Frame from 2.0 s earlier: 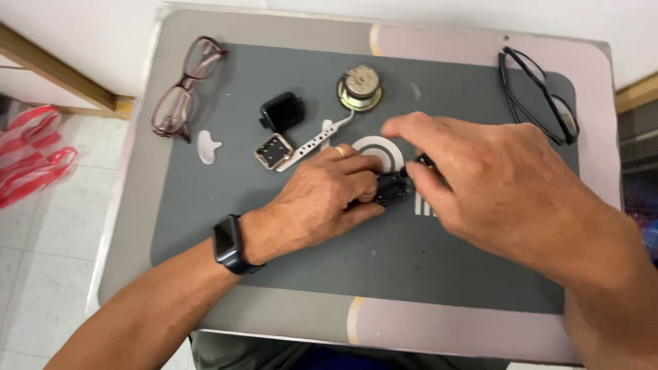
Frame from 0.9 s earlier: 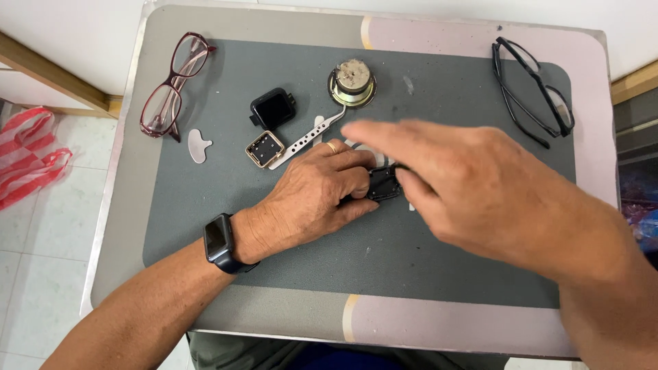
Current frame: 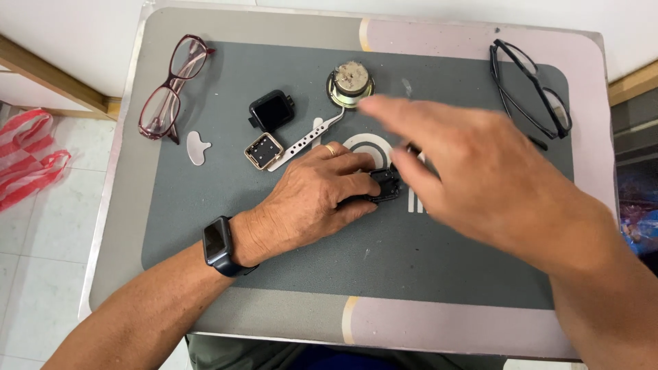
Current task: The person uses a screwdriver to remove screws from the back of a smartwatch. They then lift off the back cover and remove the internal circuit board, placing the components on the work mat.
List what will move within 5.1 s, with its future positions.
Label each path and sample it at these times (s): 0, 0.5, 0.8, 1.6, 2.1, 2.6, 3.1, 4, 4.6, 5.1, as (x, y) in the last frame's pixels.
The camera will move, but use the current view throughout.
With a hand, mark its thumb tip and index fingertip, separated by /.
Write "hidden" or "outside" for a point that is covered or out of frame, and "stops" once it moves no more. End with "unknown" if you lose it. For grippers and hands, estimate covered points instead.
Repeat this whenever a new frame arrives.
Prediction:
black precision screwdriver: (413, 151) (414, 151) (412, 162) (422, 144) (424, 155) (415, 147) (417, 161) (414, 162) (428, 150) (404, 169)
left hand: (376, 204)/(377, 192) (378, 205)/(374, 192) (375, 208)/(366, 191) (373, 206)/(362, 188) (373, 207)/(367, 182) (371, 206)/(371, 177) (378, 205)/(383, 193) (381, 206)/(384, 187) (378, 207)/(386, 180) (372, 205)/(385, 160)
right hand: (400, 154)/(361, 103) (387, 176)/(381, 84) (386, 155)/(376, 132) (396, 141)/(381, 108) (411, 163)/(373, 125) (405, 154)/(364, 105) (401, 162)/(373, 131) (410, 165)/(353, 120) (399, 153)/(393, 126) (414, 171)/(357, 136)

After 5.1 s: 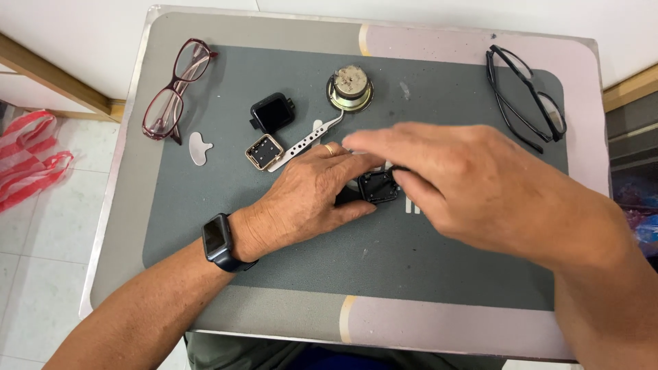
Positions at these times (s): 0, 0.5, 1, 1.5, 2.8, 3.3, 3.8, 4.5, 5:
black precision screwdriver: (399, 170) (413, 158) (406, 165) hidden (413, 172) (405, 158) (395, 151) (398, 159) (399, 169)
left hand: (369, 206)/(382, 161) (370, 207)/(382, 166) (374, 206)/(382, 171) (370, 206)/(386, 172) (373, 204)/(376, 179) (370, 205)/(373, 185) (368, 204)/(374, 188) (356, 210)/(359, 184) (354, 211)/(360, 185)
right hand: (408, 171)/(353, 137) (387, 158)/(374, 131) (397, 166)/(348, 131) (390, 176)/(354, 143) (402, 166)/(395, 162) (363, 149)/(373, 106) (372, 150)/(369, 122) (386, 162)/(359, 123) (371, 164)/(369, 143)

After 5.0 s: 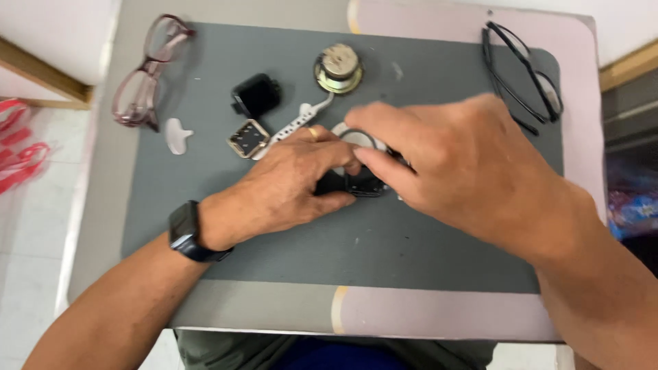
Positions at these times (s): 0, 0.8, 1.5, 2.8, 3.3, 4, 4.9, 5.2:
black precision screwdriver: (395, 154) (393, 152) (391, 150) (401, 143) (390, 153) (403, 168) (409, 146) (407, 155)
left hand: (347, 199)/(353, 172) (350, 197)/(359, 179) (352, 203)/(356, 175) (355, 207)/(356, 179) (357, 206)/(360, 177) (359, 205)/(361, 179) (361, 209)/(360, 181) (362, 206)/(368, 179)
right hand: (364, 149)/(362, 126) (389, 148)/(335, 127) (385, 157)/(334, 115) (363, 143)/(370, 108) (391, 165)/(335, 122) (385, 166)/(325, 129) (390, 153)/(375, 124) (378, 147)/(368, 121)

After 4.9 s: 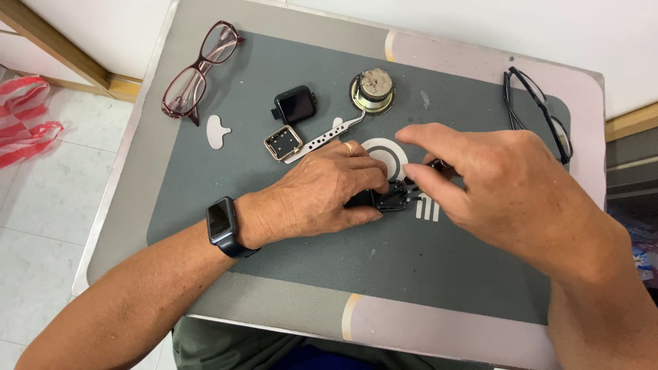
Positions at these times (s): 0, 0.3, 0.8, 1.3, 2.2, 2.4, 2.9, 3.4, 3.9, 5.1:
black precision screwdriver: (437, 165) (435, 173) (441, 179) (452, 161) hidden hidden (442, 126) (436, 133) hidden hidden
opened black smartwatch with strap: (391, 197) (393, 196) (394, 195) (393, 190) (396, 155) (395, 157) (392, 161) stops
left hand: (379, 219)/(381, 193) (380, 217)/(389, 192) (381, 215)/(393, 194) (377, 204)/(397, 180) (396, 169)/(392, 153) (392, 173)/(391, 156) (385, 178)/(387, 162) (384, 180)/(387, 163) (384, 181)/(386, 164) (385, 180)/(388, 168)
right hand: (418, 170)/(408, 142) (408, 163)/(403, 138) (450, 181)/(447, 126) (424, 157)/(426, 123) (419, 122)/(396, 74) (432, 119)/(392, 75) (412, 125)/(417, 97) (426, 133)/(385, 91) (432, 116)/(405, 84) (428, 96)/(420, 84)

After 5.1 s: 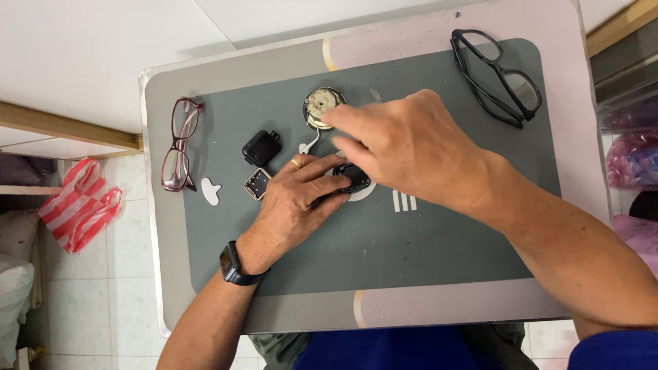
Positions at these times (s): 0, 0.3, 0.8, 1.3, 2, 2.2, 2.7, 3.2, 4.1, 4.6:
black precision screwdriver: hidden (373, 142) (357, 161) (364, 149) hidden hidden hidden (358, 151) (356, 157) (355, 160)
right hand: (348, 124)/(334, 120) (344, 139)/(341, 118) (351, 163)/(303, 142) (348, 142)/(323, 123) (353, 158)/(307, 133) (339, 146)/(335, 129) (353, 162)/(298, 145) (337, 147)/(312, 116) (346, 144)/(314, 136) (334, 152)/(314, 133)

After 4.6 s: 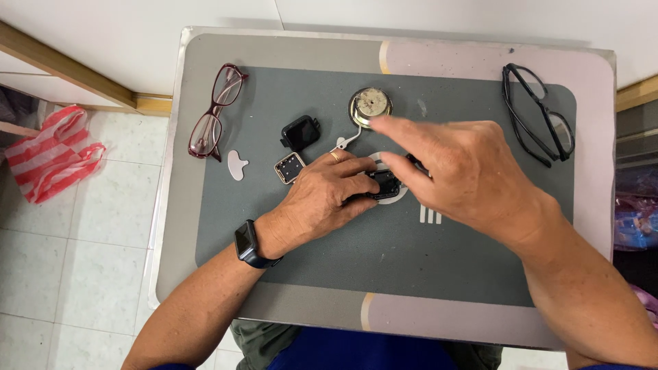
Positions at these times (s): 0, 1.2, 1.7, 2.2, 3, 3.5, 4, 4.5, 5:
black precision screwdriver: (413, 160) (411, 167) (405, 175) (432, 188) (457, 237) (457, 194) (469, 192) (461, 196) (460, 190)
opened black smartwatch with strap: (383, 184) (384, 186) (383, 186) (383, 187) (394, 203) stops
left hand: (378, 200)/(377, 189) (379, 202)/(376, 191) (376, 205)/(375, 191) (377, 202)/(386, 170) (387, 222)/(406, 181) stops
right hand: (390, 148)/(380, 125) (388, 155)/(376, 131) (399, 165)/(365, 139) (421, 172)/(420, 148) (443, 238)/(439, 199) (463, 179)/(472, 160) (478, 176)/(488, 162) (464, 181)/(472, 169) (469, 174)/(474, 164)

